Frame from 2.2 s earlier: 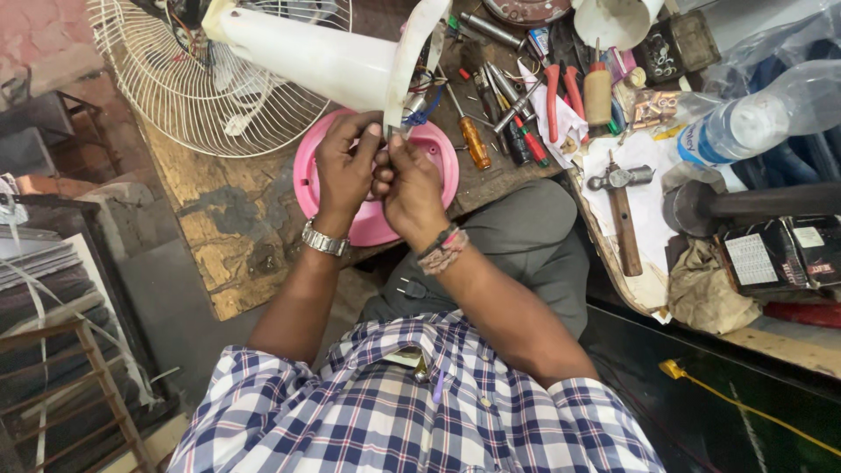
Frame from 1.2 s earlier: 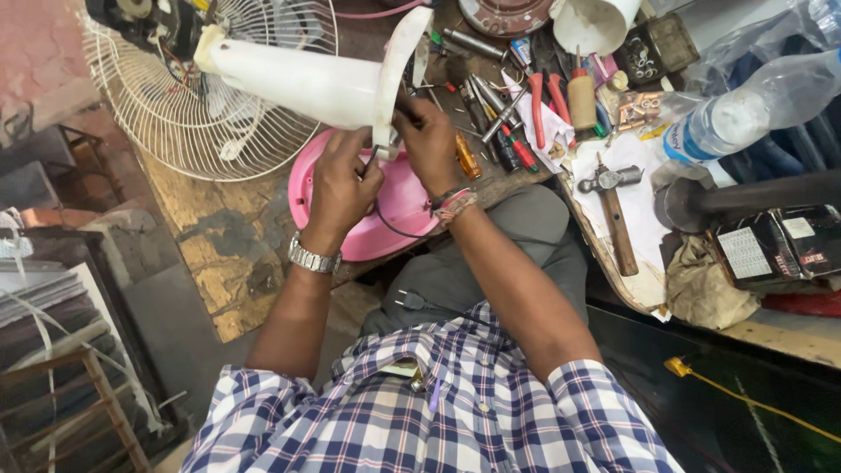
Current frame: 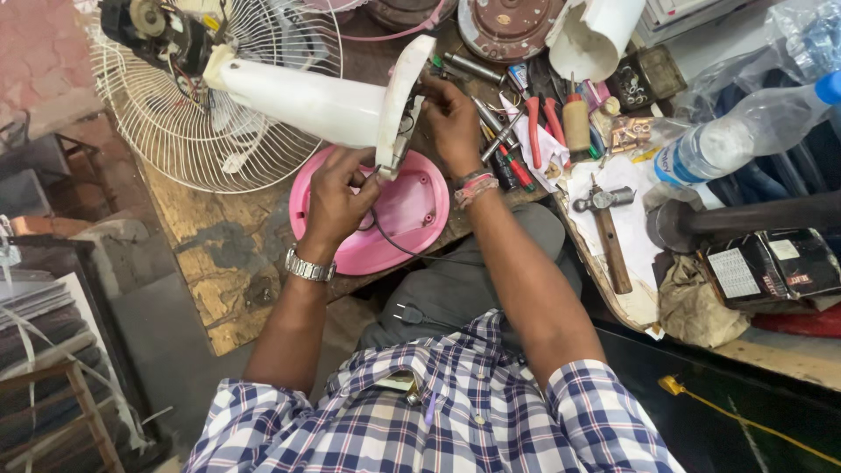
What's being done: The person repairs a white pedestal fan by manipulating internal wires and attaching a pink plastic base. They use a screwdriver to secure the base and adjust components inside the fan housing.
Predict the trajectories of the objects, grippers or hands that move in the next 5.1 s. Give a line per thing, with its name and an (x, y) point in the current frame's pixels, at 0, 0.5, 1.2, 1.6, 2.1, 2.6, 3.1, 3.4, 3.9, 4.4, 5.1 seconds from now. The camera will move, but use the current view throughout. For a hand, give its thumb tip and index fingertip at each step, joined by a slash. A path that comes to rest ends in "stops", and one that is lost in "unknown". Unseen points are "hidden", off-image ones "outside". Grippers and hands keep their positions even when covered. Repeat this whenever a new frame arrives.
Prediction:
white pedestal fan: (302, 100) (305, 103) (300, 93) (301, 96) (315, 100) (306, 93) (310, 89) (319, 85) (311, 95) (301, 92) (303, 91)
black tape roll: hidden hidden hidden hidden (374, 215) (367, 212) (524, 167) (627, 168) (610, 174) stops
black power cord with plug: (398, 247) (401, 250) (434, 246) (407, 255) (417, 276) (405, 257) (421, 263) (424, 264) (413, 260) (406, 253) (413, 251)
left hand: (386, 179)/(378, 149) (379, 182)/(379, 155) (377, 177)/(367, 137) (362, 175)/(370, 136) (370, 171)/(369, 157) (361, 164)/(362, 157) (399, 166)/(373, 144) (403, 164)/(375, 135) (398, 155)/(374, 142) (356, 161)/(343, 147) (346, 146)/(318, 109)
right hand: (423, 104)/(421, 75) (386, 160)/(381, 146) (501, 274)/(504, 247) (587, 419)/(593, 407) (490, 280)/(491, 266) (382, 212)/(382, 213) (517, 193)/(524, 182) (622, 191)/(628, 176) (453, 187)/(453, 181) (452, 195)/(453, 185) (434, 202)/(452, 188)

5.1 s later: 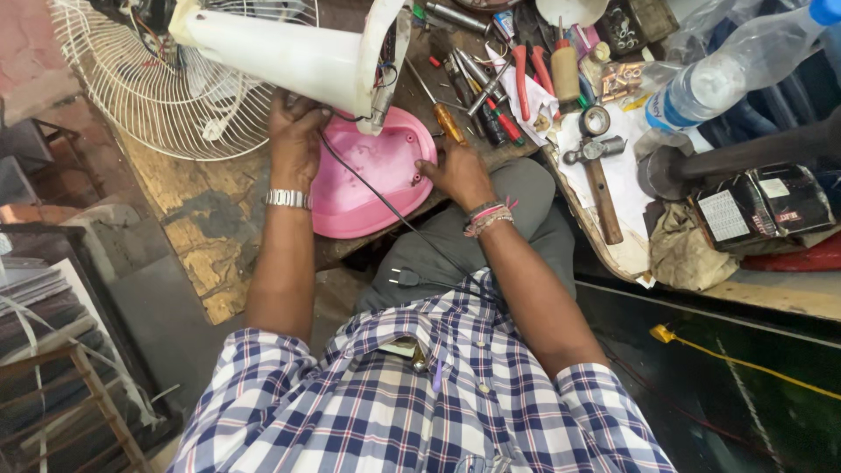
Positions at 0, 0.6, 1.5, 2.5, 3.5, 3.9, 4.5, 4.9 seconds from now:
white pedestal fan: (273, 54) (265, 42) (253, 42) (252, 44) (259, 57) (258, 52) (247, 48) (256, 52)
pink plastic fan base: (361, 173) (413, 144) (488, 78) (453, 95) (443, 116) (442, 138) (466, 77) (446, 77)
left hand: (324, 112)/(292, 73) (311, 96)/(294, 58) (291, 94)/(298, 59) (296, 101)/(302, 63) (295, 110)/(302, 73) (298, 111)/(304, 71) (285, 101)/(290, 61) (298, 100)/(294, 62)
right hand: (419, 167)/(437, 152) (475, 120)/(500, 109) (518, 121)/(554, 104) (484, 130)/(485, 104) (525, 44)/(515, 50) (489, 162)/(538, 121) (506, 127)/(531, 93) (479, 114)/(504, 78)

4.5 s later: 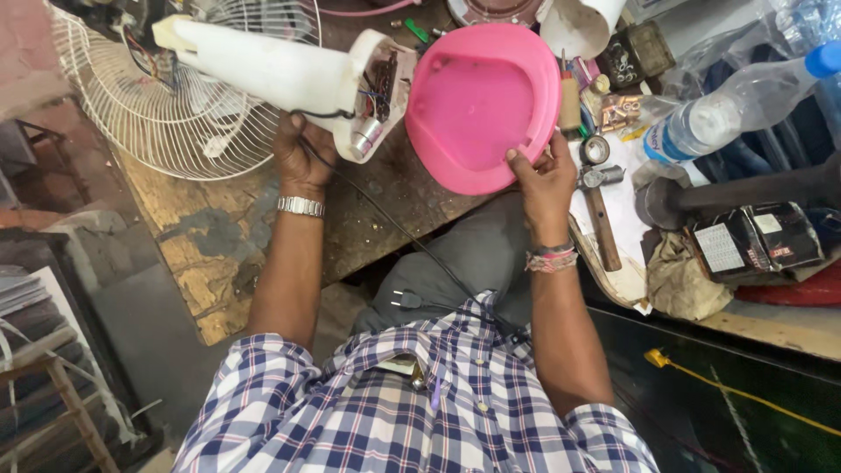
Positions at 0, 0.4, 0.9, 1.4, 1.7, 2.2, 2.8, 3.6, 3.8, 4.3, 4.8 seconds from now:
white pedestal fan: (263, 67) (271, 72) (274, 70) (281, 63) (283, 67) (275, 70) (273, 69) (273, 60) (272, 59) (267, 54) (266, 41)
pink plastic fan base: (482, 108) (467, 110) (449, 104) (417, 92) (402, 92) (387, 98) (384, 97) (390, 92) (391, 96) (384, 89) (367, 87)
left hand: (298, 119)/(303, 81) (311, 118)/(307, 82) (313, 115)/(309, 78) (319, 107)/(313, 72) (318, 102)/(318, 74) (314, 110)/(335, 85) (307, 121)/(328, 88) (375, 116)/(347, 109) (376, 118)/(345, 98) (364, 110)/(343, 65) (354, 107)/(328, 60)
right hand: (510, 152)/(534, 121) (486, 139)/(511, 107) (455, 135)/(482, 92) (447, 99)/(447, 69) (401, 134)/(423, 88) (384, 146)/(414, 91) (401, 174)/(407, 127) (422, 159)/(422, 144) (410, 169)/(415, 126) (428, 120)/(423, 110) (416, 101)/(402, 95)

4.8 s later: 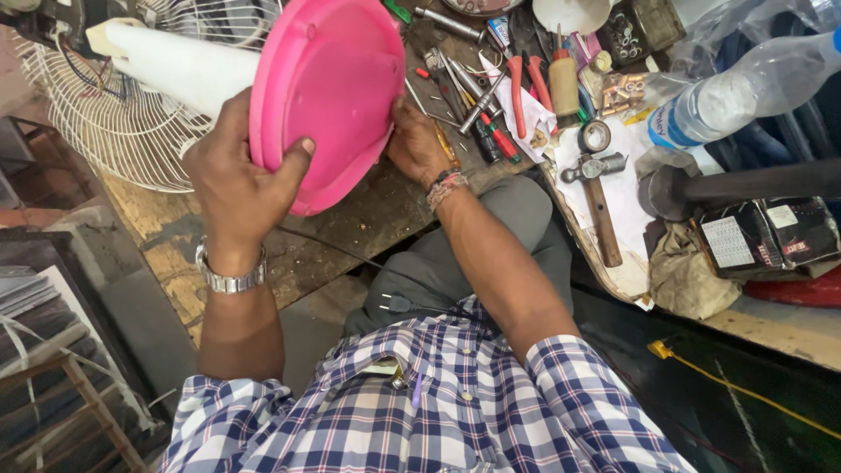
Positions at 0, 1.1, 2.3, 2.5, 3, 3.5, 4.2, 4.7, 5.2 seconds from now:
white pedestal fan: (188, 71) (210, 85) (215, 101) (219, 87) (225, 92) stops
pink plastic fan base: (331, 97) (341, 113) (351, 113) (355, 103) (353, 102) (353, 102) (353, 103) (353, 102) (354, 110)
orange-handled screwdriver: (435, 126) (435, 126) (435, 126) (435, 126) (435, 126) (435, 126) (435, 126) (435, 126) (420, 140)
small metal screw: hidden hidden (438, 116) (421, 125) (366, 152) (344, 161) hidden hidden hidden
left hand: (305, 135)/(268, 85) (323, 167)/(297, 130) (348, 164)/(302, 113) (349, 168)/(301, 117) (345, 179)/(295, 119) (347, 177)/(303, 122) (344, 174)/(302, 119) (347, 176)/(300, 120) (339, 170)/(299, 115)
right hand: (396, 101)/(380, 94) (387, 94)/(391, 71) (442, 123)/(442, 115) (406, 154)/(407, 143) (375, 161)/(371, 147) (351, 168)/(347, 153) (350, 158)/(349, 147) (355, 160)/(355, 154) (430, 162)/(433, 147)

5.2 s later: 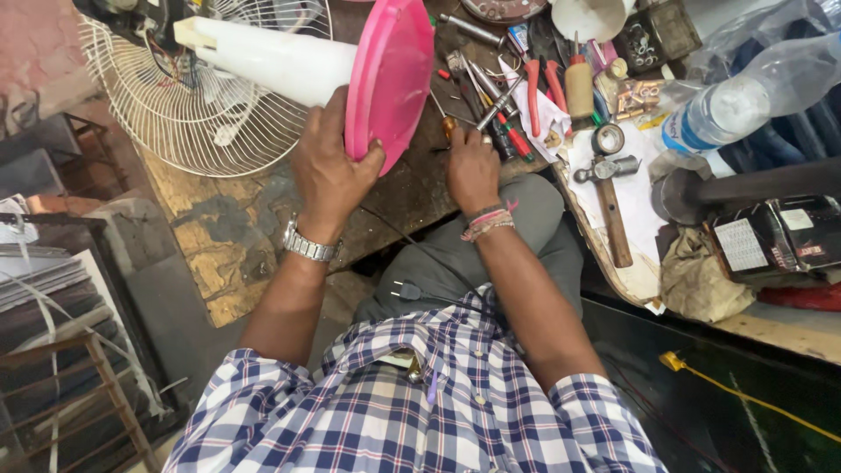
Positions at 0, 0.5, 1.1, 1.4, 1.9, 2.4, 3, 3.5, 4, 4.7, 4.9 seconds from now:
orange-handled screwdriver: (447, 120) (518, 150) (469, 178) (468, 174) (469, 172) (468, 171) (470, 166) (474, 167) (474, 178) (461, 192) (460, 193)
left hand: (372, 140)/(341, 83) (372, 136)/(341, 86) (371, 140)/(342, 88) (371, 140)/(340, 90) (369, 138)/(339, 88) (366, 138)/(337, 87) (368, 139)/(337, 86) (371, 141)/(344, 89) (373, 145)/(346, 93) (375, 152)/(348, 105) (372, 151)/(347, 106)
right hand: (454, 147)/(457, 133) (548, 182)/(563, 168) (520, 200)/(528, 190) (519, 192)/(527, 182) (530, 173)/(522, 171) (541, 176)/(536, 166) (531, 180)/(548, 160) (534, 169)/(533, 167) (536, 175)/(521, 176) (496, 216)/(506, 181) (490, 207)/(495, 183)

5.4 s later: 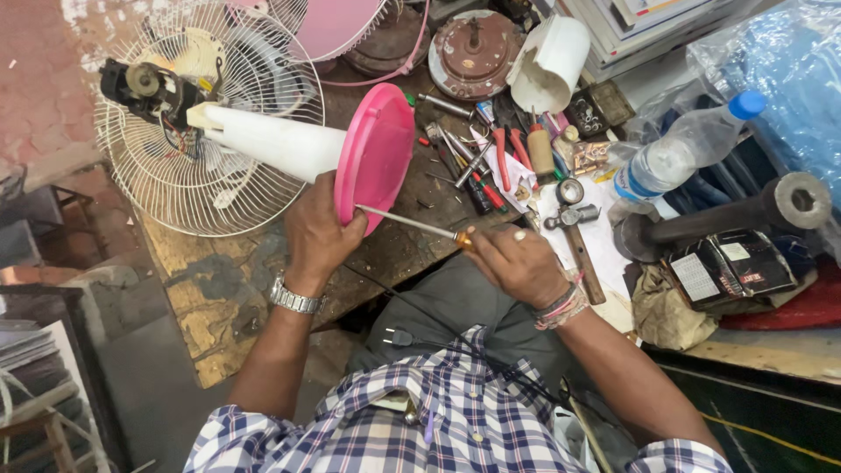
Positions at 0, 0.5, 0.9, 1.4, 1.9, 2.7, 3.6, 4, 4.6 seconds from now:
orange-handled screwdriver: (445, 234) (446, 232) (445, 235) (447, 233) (448, 232) (447, 228) (507, 225) (532, 204) (512, 170)
left hand: (360, 208)/(340, 173) (362, 210)/(341, 171) (362, 208)/(342, 172) (360, 209)/(342, 170) (361, 211)/(340, 174) (359, 213)/(339, 177) (366, 207)/(348, 175) (366, 203)/(335, 191) (366, 201)/(334, 191)
right hand: (472, 252)/(474, 230) (471, 249)/(478, 232) (463, 258)/(467, 239) (465, 245)/(463, 243) (467, 250)/(467, 226) (466, 247)/(470, 227) (515, 252)/(519, 243) (531, 232)/(535, 226) (515, 190)/(528, 175)

